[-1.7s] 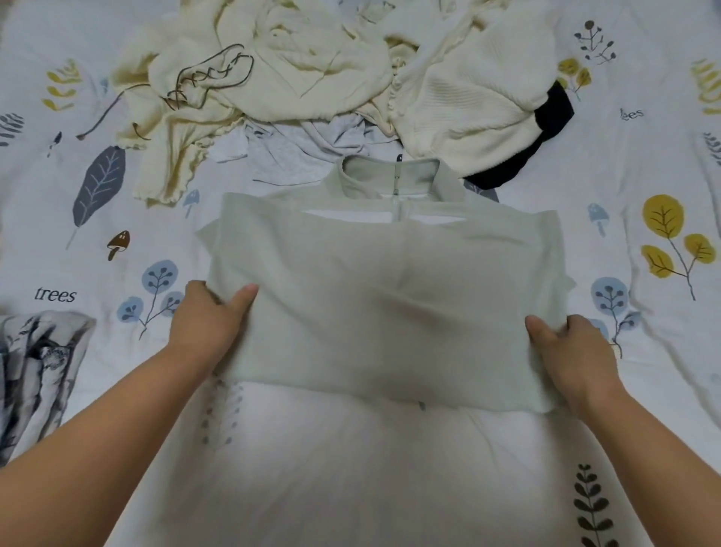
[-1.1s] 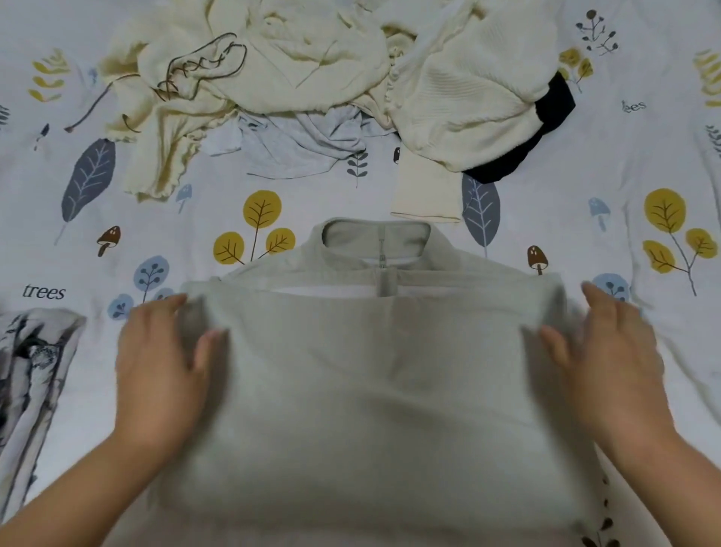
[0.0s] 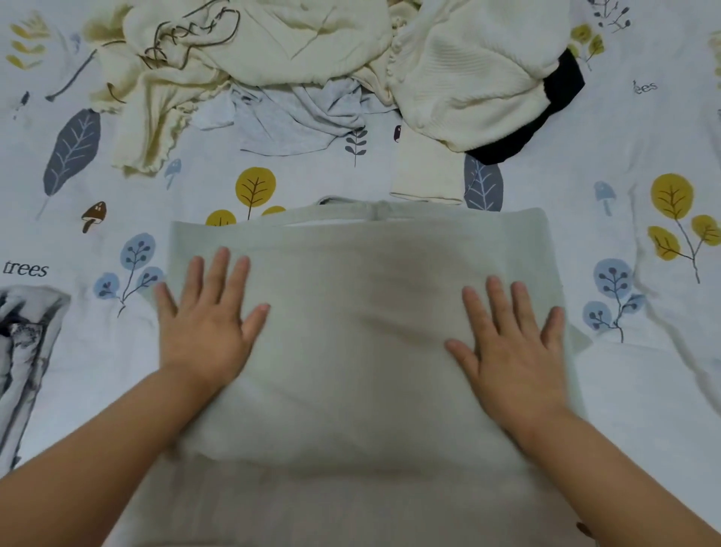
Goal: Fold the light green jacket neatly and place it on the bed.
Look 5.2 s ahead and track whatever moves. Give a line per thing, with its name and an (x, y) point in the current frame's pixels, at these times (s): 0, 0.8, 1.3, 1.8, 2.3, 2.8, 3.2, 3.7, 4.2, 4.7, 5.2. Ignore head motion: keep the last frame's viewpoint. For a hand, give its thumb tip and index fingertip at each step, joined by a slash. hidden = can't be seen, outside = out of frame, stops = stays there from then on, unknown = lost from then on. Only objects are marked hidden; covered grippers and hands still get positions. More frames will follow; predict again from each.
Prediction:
light green jacket: (366, 336) (365, 341) (289, 360) (278, 344) (261, 336) (260, 343) (266, 344) (253, 370) outside hidden outside
left hand: (265, 295)/(239, 261) (299, 419)/(281, 364) (216, 365)/(233, 355) (181, 320)/(167, 284) (175, 286)/(172, 307) (175, 305)/(144, 266) (200, 338)/(137, 302) (187, 371)/(166, 321) outside unknown
right hand: (452, 336)/(473, 282) (544, 404)/(560, 395) (354, 382)/(348, 385) (128, 443)/(149, 392) (299, 412)/(294, 385) (289, 360)/(340, 300) (302, 353)/(342, 307) (283, 366)/(299, 315) outside unknown

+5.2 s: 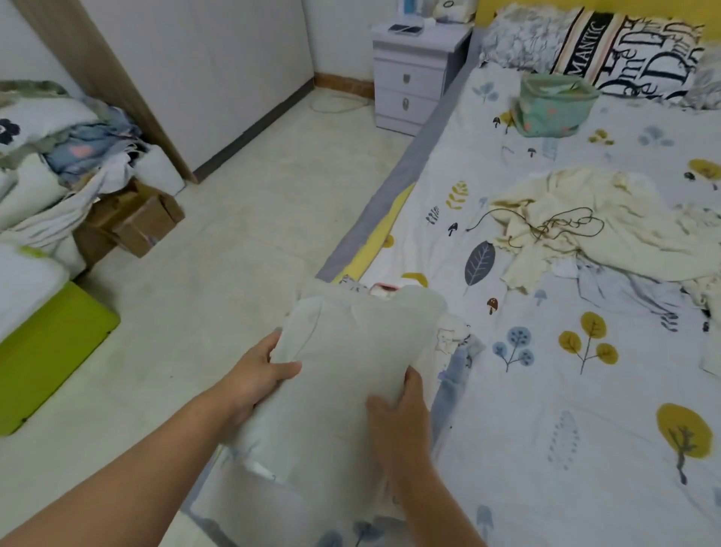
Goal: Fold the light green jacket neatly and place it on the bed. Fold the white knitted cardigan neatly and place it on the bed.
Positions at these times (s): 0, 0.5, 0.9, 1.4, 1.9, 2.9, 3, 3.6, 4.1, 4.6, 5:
light green jacket: (338, 389) (349, 388) (352, 386) (359, 393) stops
white knitted cardigan: (712, 282) (712, 282) (712, 282) (712, 282) (712, 282) (712, 282) (712, 282) outside outside outside outside
left hand: (302, 366)/(305, 340) (302, 358)/(280, 321) (333, 380)/(328, 352) (410, 376)/(414, 344) outside outside outside outside outside outside unknown
right hand: (372, 393)/(396, 362) (387, 401)/(430, 363) (363, 409)/(378, 376) (468, 442)/(463, 424) outside outside outside outside outside outside unknown

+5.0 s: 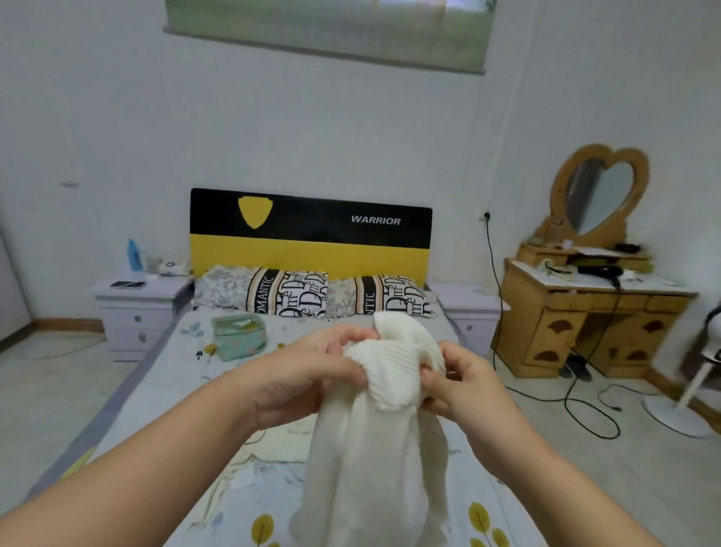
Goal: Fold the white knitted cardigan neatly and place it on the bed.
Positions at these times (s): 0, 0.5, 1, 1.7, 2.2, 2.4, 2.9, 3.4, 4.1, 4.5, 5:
white knitted cardigan: (377, 445) (388, 470) (428, 467) (377, 502) outside outside outside outside outside outside outside
left hand: (370, 389)/(396, 353) (412, 302)/(410, 267) (372, 415)/(368, 421) (288, 277)/(282, 310) (284, 294)/(273, 319) (288, 385)/(240, 414) (260, 535)/(231, 539) outside outside (226, 544)/outside outside
right hand: (416, 373)/(413, 378) (389, 333)/(416, 304) (474, 296)/(447, 303) (469, 400)/(519, 418) (523, 433)/(520, 445) (557, 406)/(549, 432) (526, 442)/(572, 480) (538, 538)/outside outside outside outside

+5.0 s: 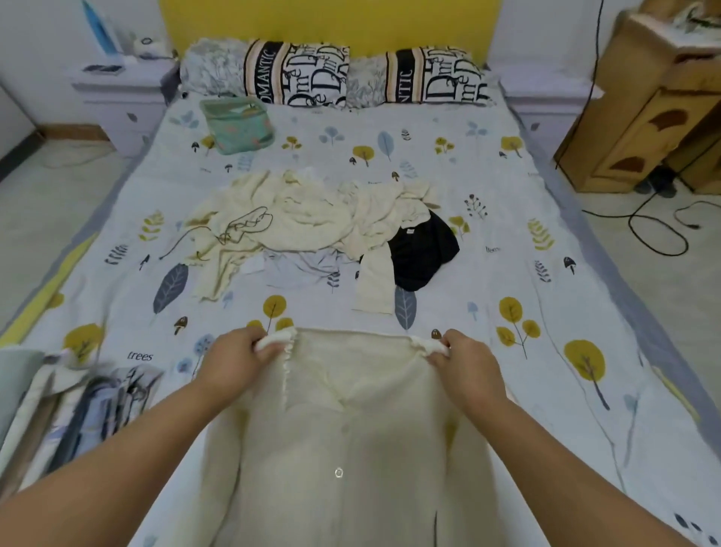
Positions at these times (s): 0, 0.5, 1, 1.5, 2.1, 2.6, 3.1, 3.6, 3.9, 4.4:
white knitted cardigan: (344, 457) (345, 438) (342, 406) (351, 408) (351, 414) (355, 419) (344, 430) (329, 429) (342, 423) (355, 422)
left hand: (279, 340)/(259, 355) (300, 350)/(290, 356) (282, 309)/(267, 293) (357, 341)/(354, 345) (384, 376)/(388, 348) (362, 400)/(366, 369) (221, 398)/(217, 392) (250, 387)/(241, 395) (266, 376)/(272, 380) (311, 341)/(329, 323)
right hand: (432, 345)/(442, 354) (423, 358)/(428, 364) (421, 313)/(418, 293) (424, 331)/(427, 318) (441, 338)/(451, 341) (369, 375)/(372, 342) (320, 405)/(316, 395) (232, 430)/(230, 424) (325, 404)/(322, 409) (386, 438)/(400, 413)

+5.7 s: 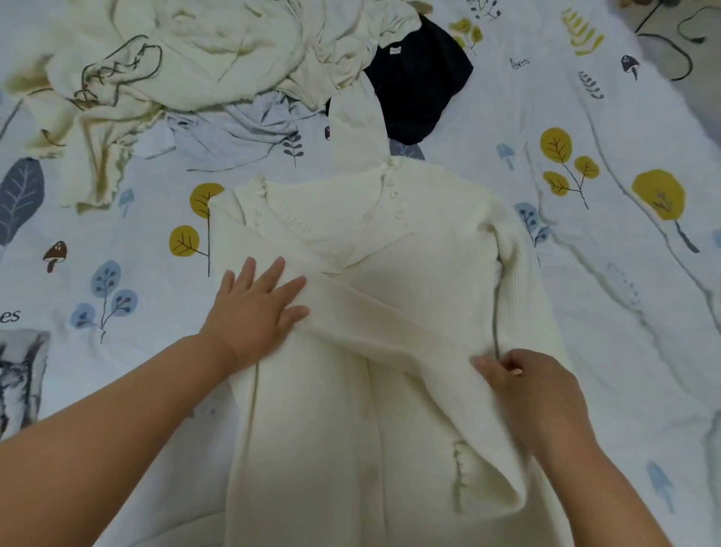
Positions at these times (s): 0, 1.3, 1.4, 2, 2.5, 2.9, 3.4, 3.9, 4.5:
white knitted cardigan: (372, 355) (375, 355) (378, 353) (423, 364) (370, 363) (369, 362) (366, 354) (367, 357) (372, 376)
left hand: (304, 304)/(300, 272) (477, 390)/(484, 352) (494, 388)/(502, 358) (474, 304)/(509, 318) (342, 381)/(328, 390) (295, 409)/(275, 433) (289, 396)/(283, 404) (307, 401)/(303, 364) outside/(266, 458)
right hand: (474, 352)/(491, 384) (573, 403)/(574, 390) (585, 401)/(577, 397) (468, 372)/(474, 288) (371, 471)/(358, 401) (446, 335)/(440, 329) (441, 232)/(439, 224) (390, 349)/(383, 297) (590, 489)/(477, 427)

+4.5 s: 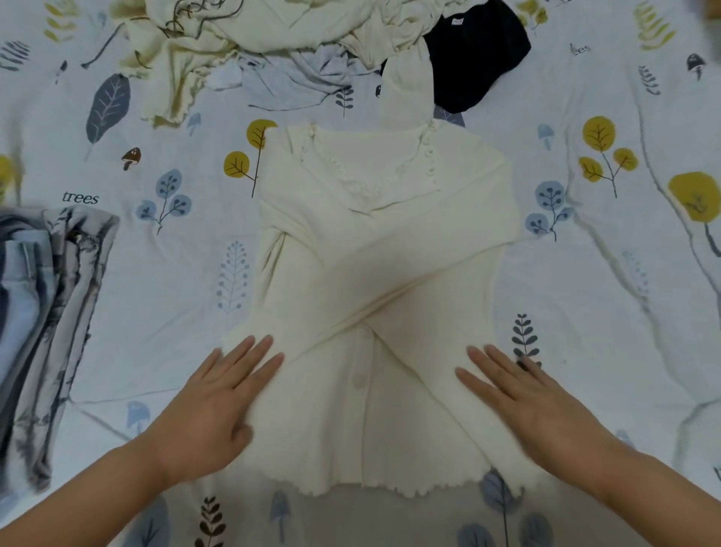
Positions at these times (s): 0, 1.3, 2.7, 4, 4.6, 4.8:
white knitted cardigan: (377, 305) (378, 226) (394, 253) (399, 249) (317, 227) (333, 230)
left hand: (244, 422)/(276, 349) (265, 163)/(268, 187) (265, 221)/(256, 240) (366, 274)/(354, 256) (280, 162)/(313, 181) (309, 205)/(301, 199)
right hand: (555, 439)/(463, 368) (478, 184)/(486, 191) (509, 219)/(521, 246) (499, 273)/(517, 267) (341, 228)/(346, 192) (290, 253)/(290, 216)

